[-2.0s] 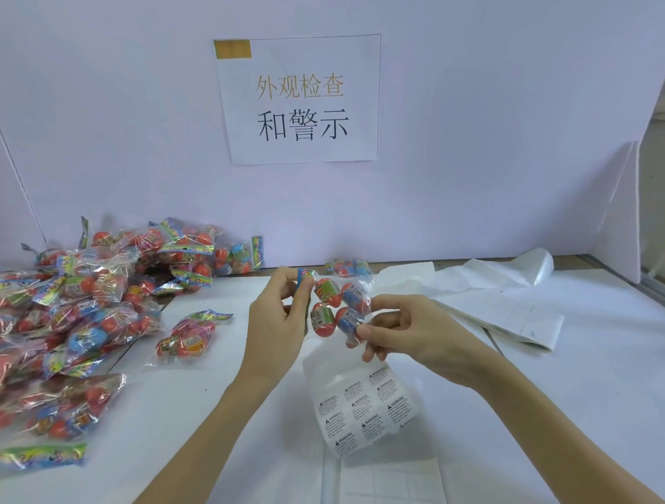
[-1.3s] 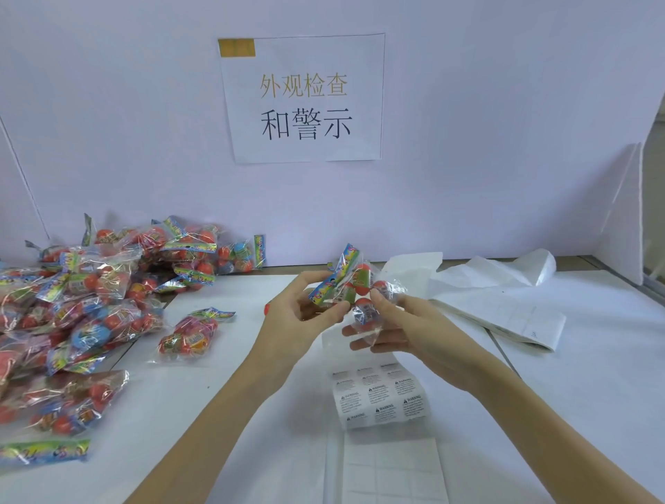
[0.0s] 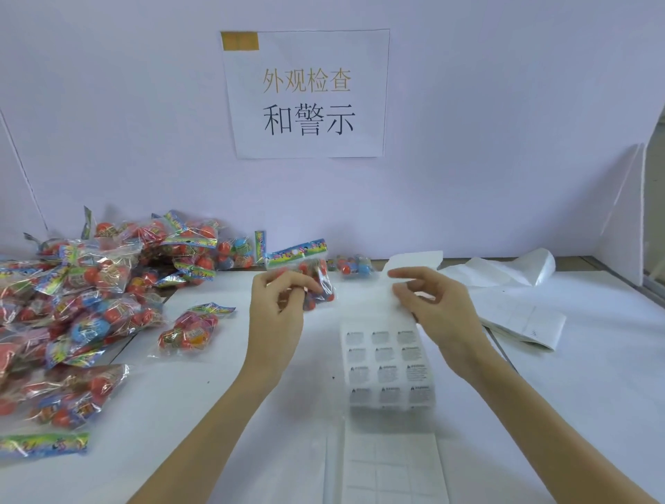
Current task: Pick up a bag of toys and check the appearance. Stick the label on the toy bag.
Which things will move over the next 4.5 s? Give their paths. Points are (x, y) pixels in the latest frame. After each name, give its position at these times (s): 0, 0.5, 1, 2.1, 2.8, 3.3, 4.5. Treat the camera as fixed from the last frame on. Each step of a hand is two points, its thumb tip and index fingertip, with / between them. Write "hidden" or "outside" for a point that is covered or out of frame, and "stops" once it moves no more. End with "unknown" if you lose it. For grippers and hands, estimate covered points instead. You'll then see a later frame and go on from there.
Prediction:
clear bag of red and blue toy eggs: (304, 276) (317, 300) (308, 256) (334, 281) (327, 283) (282, 265) (343, 281)
long strip of warning stickers: (386, 361) (378, 330) (375, 328) (377, 341) (377, 341) (381, 323) (371, 391)
small white warning sticker: hidden hidden hidden hidden (361, 297) (383, 270) (363, 302)
left hand: (296, 292)/(317, 288) (351, 302)/(345, 308) (365, 309)/(338, 270) (341, 298)/(341, 306) (340, 298)/(339, 305) (296, 271)/(308, 267) (354, 303)/(356, 283)
right hand: (397, 285)/(390, 274) (393, 273)/(387, 250) (382, 303)/(379, 275) (388, 300)/(383, 292) (387, 299)/(376, 293) (398, 273)/(390, 265) (370, 299)/(386, 251)

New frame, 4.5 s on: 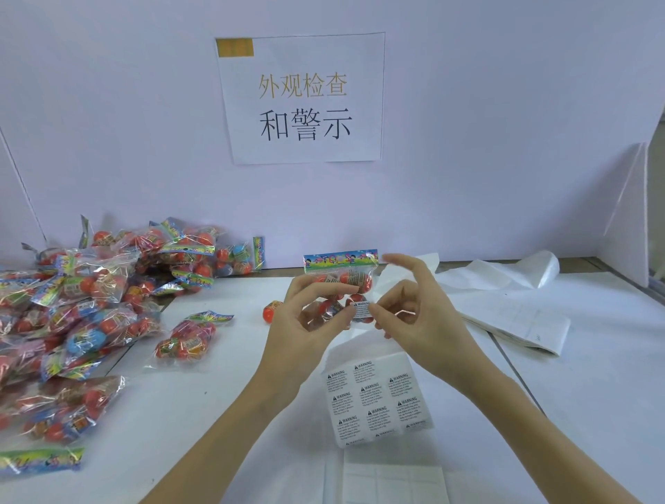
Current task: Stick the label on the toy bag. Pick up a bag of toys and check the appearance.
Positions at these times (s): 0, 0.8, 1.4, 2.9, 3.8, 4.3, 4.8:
clear bag of red and blue toy eggs: (341, 288) (342, 296) (611, 68) hidden hidden hidden hidden
clear bag of red and pink toy eggs: (187, 339) (187, 339) (187, 339) (356, 323) (354, 304) (378, 323) (351, 305)
left hand: (352, 310)/(354, 290) (356, 307)/(324, 257) (284, 278)/(282, 276) (342, 305)/(337, 305) (317, 293)/(328, 291) (345, 300)/(349, 297) (317, 296)/(328, 302)
right hand: (369, 307)/(384, 257) (360, 308)/(359, 317) (504, 212)/(439, 206) (375, 296)/(379, 306) (367, 307)/(366, 300) (381, 283)/(379, 315) (369, 308)/(363, 302)

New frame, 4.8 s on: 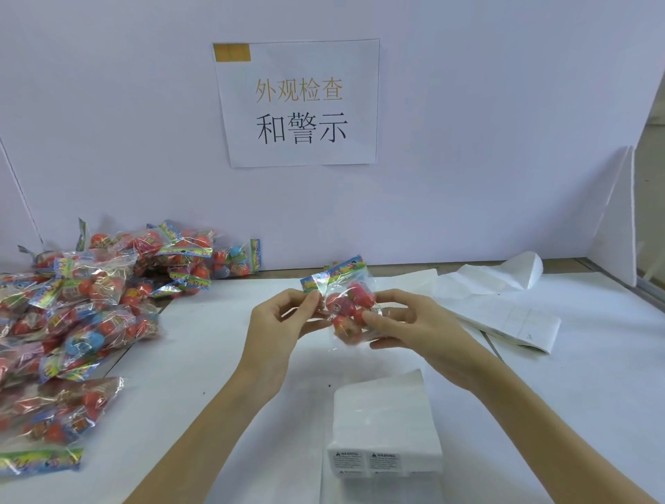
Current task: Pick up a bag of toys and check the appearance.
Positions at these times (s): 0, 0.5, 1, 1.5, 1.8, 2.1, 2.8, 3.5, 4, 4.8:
clear bag of red and pink toy eggs: (347, 306) (354, 335) (346, 318) (363, 343) (352, 339) (340, 329) (351, 335) (372, 298) (362, 319) (350, 302)
left hand: (314, 297)/(324, 302) (325, 300)/(329, 299) (318, 293)/(323, 305) (332, 305)/(341, 306) (330, 304)/(336, 302) (313, 293)/(318, 294) (324, 299)/(324, 304) (357, 337)/(364, 317) (330, 307)/(331, 312) (326, 309)/(328, 302)
right hand: (364, 308)/(359, 302) (374, 293)/(355, 304) (378, 287)/(355, 293) (365, 299)/(353, 309) (377, 295)/(356, 305) (361, 311)/(349, 316) (373, 306)/(359, 314) (386, 283)/(384, 287) (374, 289)/(369, 308) (378, 304)/(376, 311)

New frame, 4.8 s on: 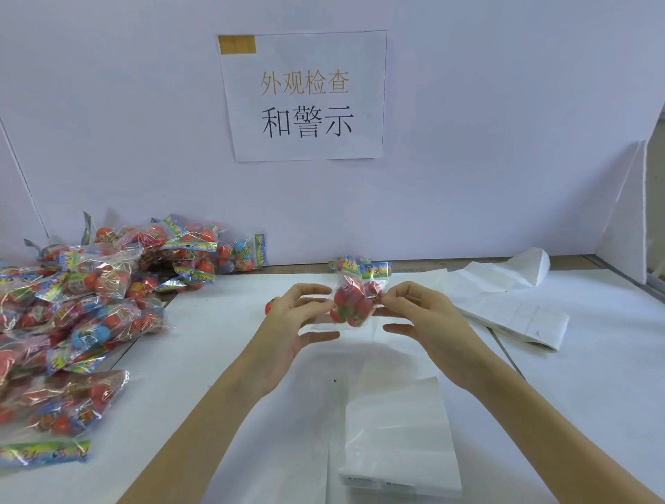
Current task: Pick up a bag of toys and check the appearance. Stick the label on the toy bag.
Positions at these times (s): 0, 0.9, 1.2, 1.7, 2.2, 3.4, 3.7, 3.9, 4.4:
clear bag of red and pink toy eggs: (356, 297) (349, 320) (349, 329) (344, 298) (348, 283) (339, 286) (362, 298) (351, 296) (322, 277)
long strip of warning stickers: (400, 447) (400, 447) (400, 447) (400, 447) (400, 447) (396, 383) (392, 374) (386, 363) (388, 349)
left hand: (331, 304)/(333, 297) (319, 295)/(334, 298) (325, 287)/(330, 294) (326, 284)/(320, 282) (341, 297)/(339, 288) (324, 309)/(354, 315) (395, 356)/(385, 323) (378, 332)/(370, 325) (367, 319)/(350, 292)
right hand: (384, 299)/(382, 307) (366, 307)/(364, 309) (376, 297)/(357, 299) (375, 305)/(366, 312) (370, 305)/(361, 303) (384, 341)/(391, 326) (383, 308)/(383, 313) (397, 284)/(391, 292) (379, 308)/(385, 313)

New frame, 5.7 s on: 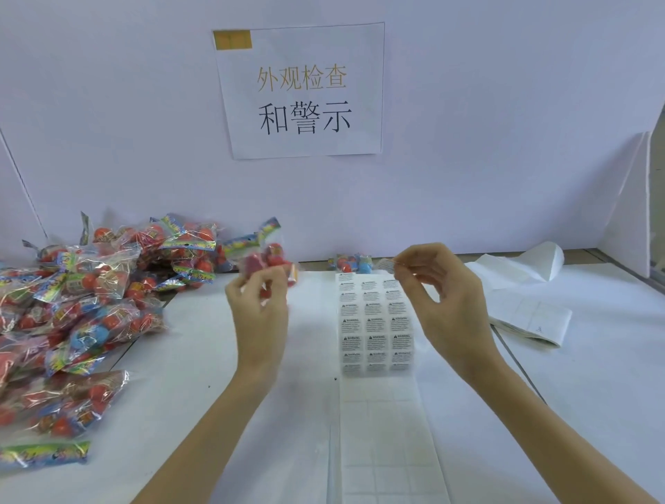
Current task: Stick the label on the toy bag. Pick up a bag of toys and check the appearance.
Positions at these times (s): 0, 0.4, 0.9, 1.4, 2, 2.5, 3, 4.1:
clear bag of red and pink toy eggs: (262, 262) (329, 262) (345, 271) (341, 270) (351, 276) (420, 217) hidden hidden
small white warning sticker: (384, 265) (363, 290) (361, 297) (358, 294) (355, 297) hidden hidden hidden
left hand: (278, 268)/(292, 270) (339, 291)/(338, 268) (347, 301)/(355, 282) (353, 295)/(331, 299) (355, 301)/(337, 308) (294, 260)/(318, 285) (199, 323)/(182, 310) (262, 289)/(260, 284)
right hand: (398, 269)/(399, 263) (371, 287)/(382, 249) (369, 293)/(382, 256) (367, 287)/(371, 276) (364, 293)/(363, 298) (437, 235)/(413, 239) (403, 260)/(371, 275) (388, 284)/(368, 295)

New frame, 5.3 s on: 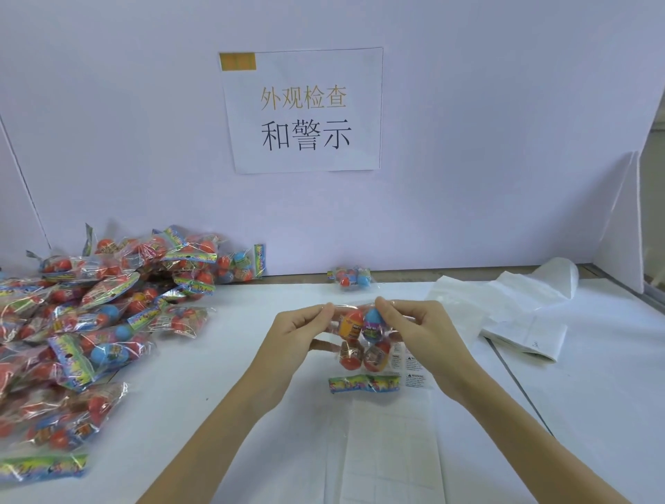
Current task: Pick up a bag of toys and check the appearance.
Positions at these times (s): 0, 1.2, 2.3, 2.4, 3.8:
clear bag of orange, red and blue toy eggs: (365, 344) (351, 312) (358, 322) (361, 321) (373, 355)
left hand: (329, 304)/(352, 310) (314, 304)/(322, 304) (323, 306)/(342, 319) (327, 306)/(342, 312) (337, 306)/(346, 307)
right hand: (375, 297)/(360, 316) (373, 307)/(360, 316) (360, 321)/(362, 315) (361, 323)/(366, 314) (364, 311)/(373, 348)

